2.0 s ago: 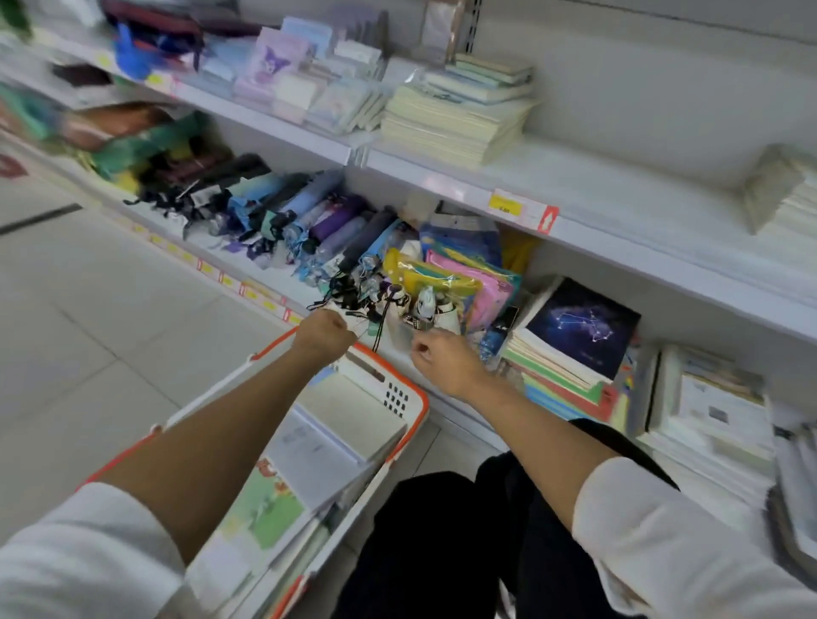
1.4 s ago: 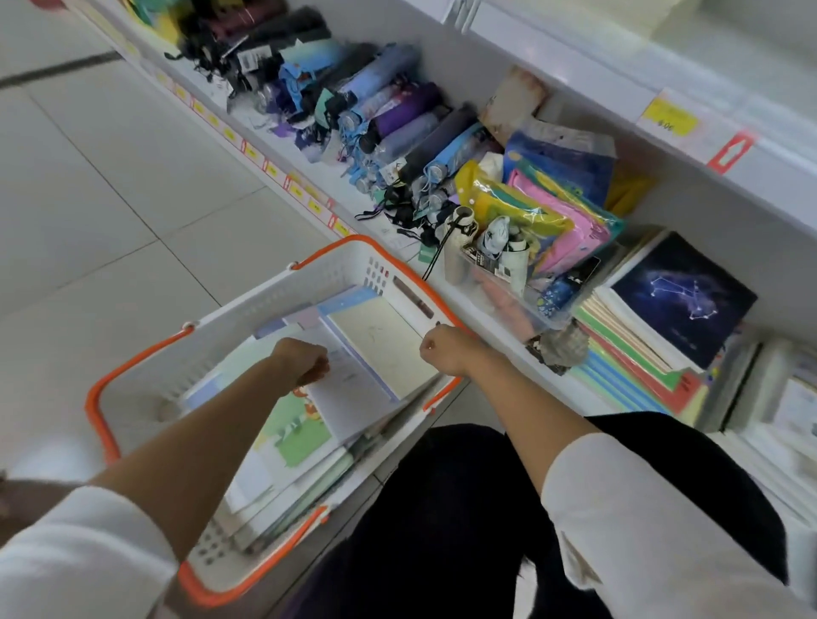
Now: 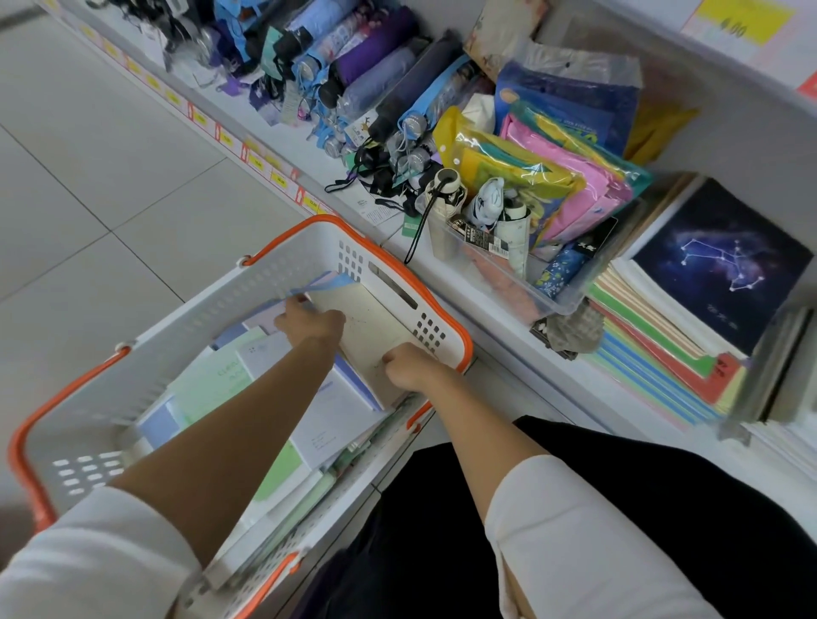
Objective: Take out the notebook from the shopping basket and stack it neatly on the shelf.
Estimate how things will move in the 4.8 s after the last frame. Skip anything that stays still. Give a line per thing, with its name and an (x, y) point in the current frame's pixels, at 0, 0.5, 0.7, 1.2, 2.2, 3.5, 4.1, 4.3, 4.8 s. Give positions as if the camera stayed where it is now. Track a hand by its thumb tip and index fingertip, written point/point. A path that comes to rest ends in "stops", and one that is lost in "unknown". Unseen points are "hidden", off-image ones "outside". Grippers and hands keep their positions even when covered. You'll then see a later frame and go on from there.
cream notebook: (361, 337) (349, 328) (345, 301) (431, 261) hidden outside outside outside outside
left hand: (340, 316)/(312, 298) (313, 308)/(284, 262) (294, 290)/(264, 237) (337, 212)/(348, 204) unknown
right hand: (391, 363)/(385, 364) (399, 361)/(386, 338) (376, 345)/(406, 301) (506, 298)/(502, 264) unknown

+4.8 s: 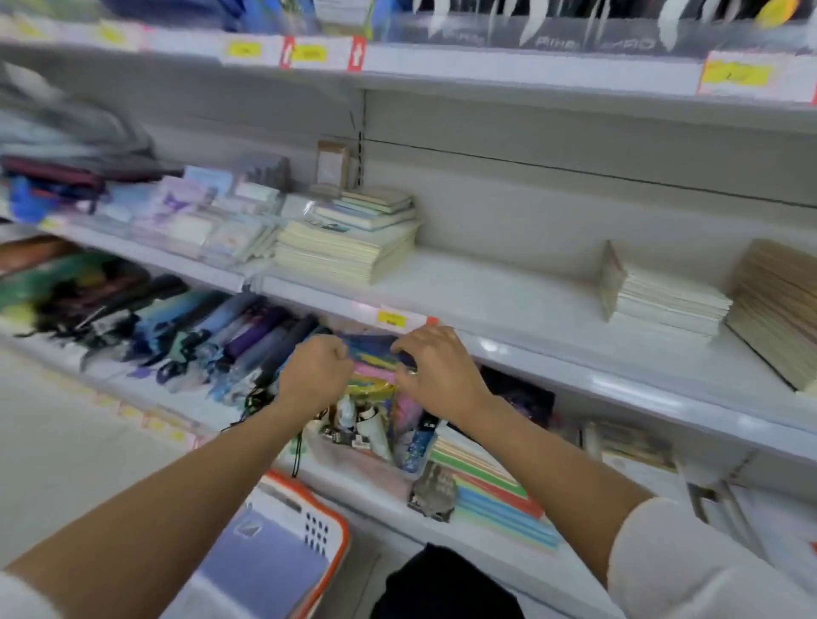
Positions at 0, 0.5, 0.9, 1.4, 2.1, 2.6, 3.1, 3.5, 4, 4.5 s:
purple notebook: (262, 562) (262, 562) (262, 562) (257, 566) (235, 540) (314, 425) (561, 324) (686, 264) (694, 270) (689, 264)
left hand: (339, 367)/(333, 374) (171, 535)/(166, 544) (178, 597)/(180, 593) (232, 550)/(216, 572) (186, 543)/(200, 531) (276, 420)/(292, 407) (495, 323)/(512, 309) (619, 254)/(629, 224) (649, 261)/(632, 241) (654, 283)/(637, 262)
right hand: (403, 367)/(397, 356) (280, 531)/(269, 511) (275, 537)/(273, 515) (285, 530)/(282, 514) (243, 554)/(257, 508) (346, 422)/(357, 399) (620, 339)/(627, 328) (745, 296)/(721, 276) (741, 275)/(714, 294) (688, 295)/(710, 285)

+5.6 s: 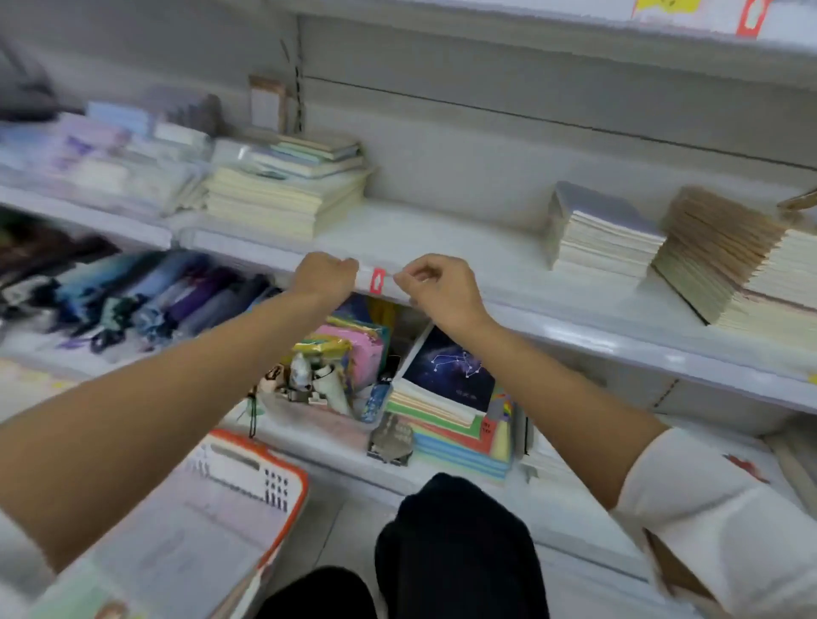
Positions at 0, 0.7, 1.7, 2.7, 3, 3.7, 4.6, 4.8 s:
white and green notebook bundle: (172, 559) (172, 559) (80, 609) (240, 384) (432, 291) (653, 190) (624, 204) (625, 202)
left hand: (345, 262)/(345, 284) (45, 559)/(45, 577) outside (202, 397)/(216, 368) (398, 320)/(408, 305) (615, 202)/(604, 186) (602, 220)/(578, 195) (600, 220)/(580, 196)
right hand: (398, 280)/(400, 284) (179, 514)/(189, 508) outside (286, 409)/(284, 376) (473, 325)/(470, 292) (691, 216)/(688, 210) (636, 231)/(658, 225) (637, 228)/(659, 222)

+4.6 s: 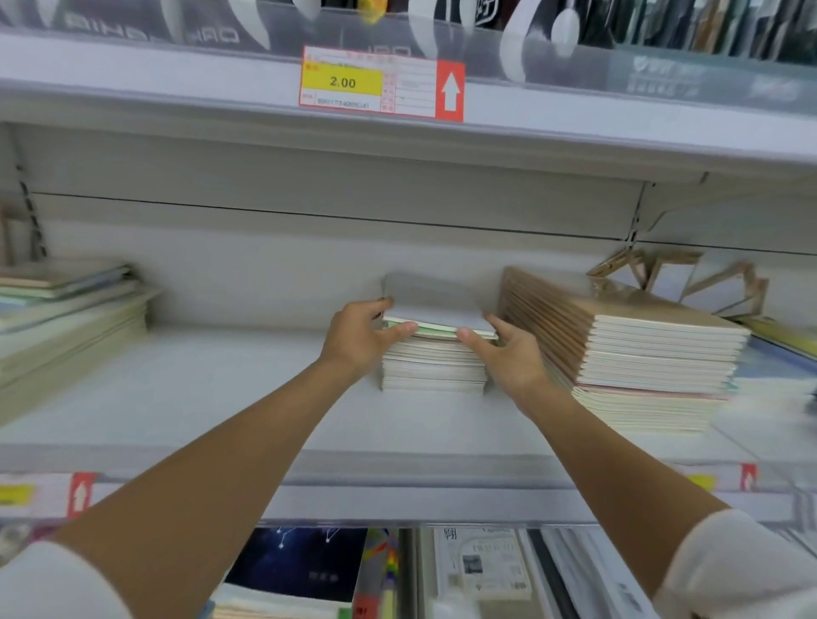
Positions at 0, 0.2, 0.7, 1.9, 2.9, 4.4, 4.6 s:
white and green notebook bundle: (435, 304) (437, 302) (436, 301) (414, 318) stops
left hand: (415, 327)/(390, 298) (416, 325)/(393, 298) (410, 323)/(392, 301) (123, 416)/(104, 427) unknown
right hand: (457, 331)/(483, 317) (458, 327)/(484, 312) (459, 331)/(483, 315) (248, 385)/(238, 362) outside unknown

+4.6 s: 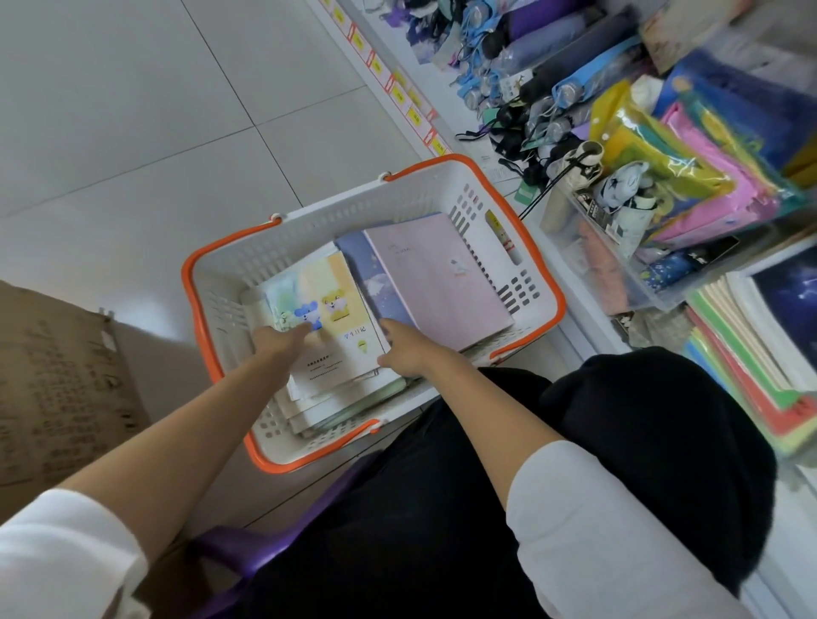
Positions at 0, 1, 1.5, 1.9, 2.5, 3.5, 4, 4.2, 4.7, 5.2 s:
yellow and white cartoon notebook: (324, 323) (494, 219) outside hidden outside outside outside outside outside outside
left hand: (308, 323)/(293, 329) (460, 198)/(455, 194) outside unknown
right hand: (381, 361)/(377, 328) (543, 262)/(548, 238) outside unknown

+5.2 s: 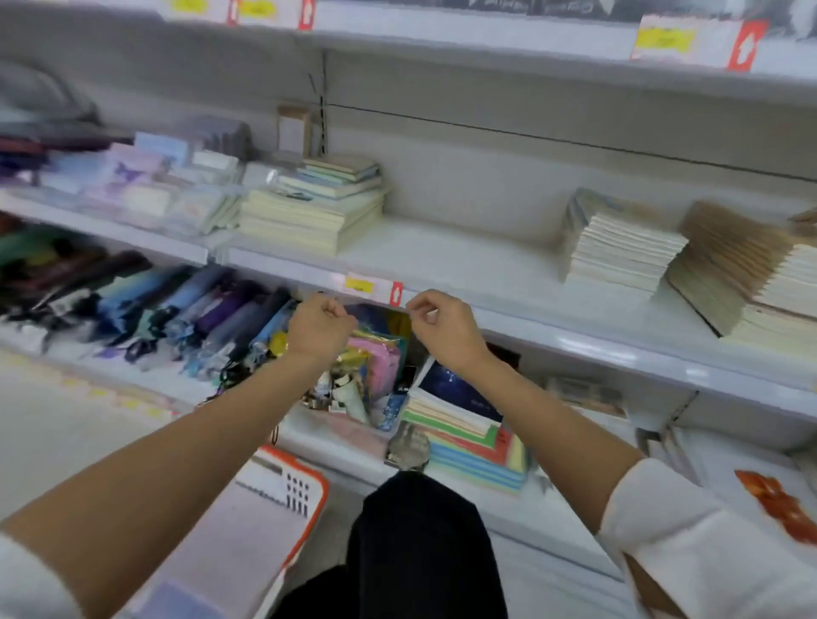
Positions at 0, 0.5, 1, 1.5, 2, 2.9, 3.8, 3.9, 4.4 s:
pale pink illustrated notebook: outside outside outside outside outside (249, 407) (649, 214) (653, 203) (638, 216)
left hand: (348, 327)/(343, 327) (147, 509)/(129, 517) outside outside outside (210, 453)/(217, 422) (609, 221)/(606, 214) (617, 205)/(609, 200) (615, 225)/(605, 212)
right hand: (421, 319)/(408, 315) (201, 502)/(192, 498) outside outside outside (304, 447)/(299, 409) (702, 264)/(724, 229) (709, 241)/(744, 207) (667, 239)/(678, 235)

